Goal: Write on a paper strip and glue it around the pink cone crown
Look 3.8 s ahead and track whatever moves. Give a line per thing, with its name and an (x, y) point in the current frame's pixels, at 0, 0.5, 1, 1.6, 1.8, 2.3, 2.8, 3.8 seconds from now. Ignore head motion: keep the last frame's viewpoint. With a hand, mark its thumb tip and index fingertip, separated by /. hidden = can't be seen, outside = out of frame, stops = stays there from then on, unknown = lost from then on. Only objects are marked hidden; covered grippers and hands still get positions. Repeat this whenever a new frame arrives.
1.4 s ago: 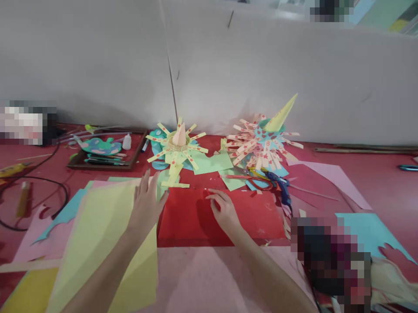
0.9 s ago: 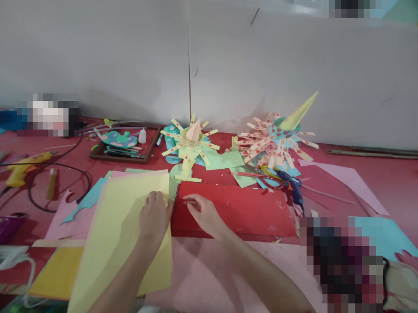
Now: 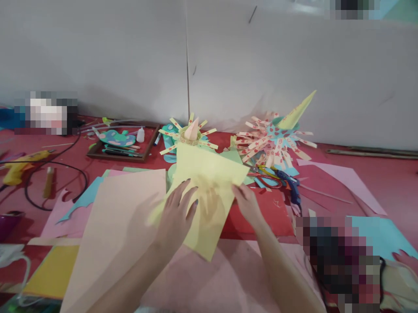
large pale yellow paper sheet: (201, 196) (229, 173) (238, 156) (239, 163) (249, 168) (311, 223) (285, 232) (224, 202)
left hand: (193, 201)/(197, 190) (197, 182)/(199, 172) (195, 175)/(188, 166) (197, 179)/(195, 187) (206, 190)/(205, 193) (209, 211)/(223, 200) (200, 182)/(219, 185) (210, 188)/(209, 188)
right hand: (231, 186)/(227, 189) (253, 180)/(250, 182) (265, 179)/(264, 174) (264, 179)/(264, 178) (265, 180)/(266, 177) (283, 185)/(274, 182) (248, 186)/(242, 185) (245, 186)/(243, 180)

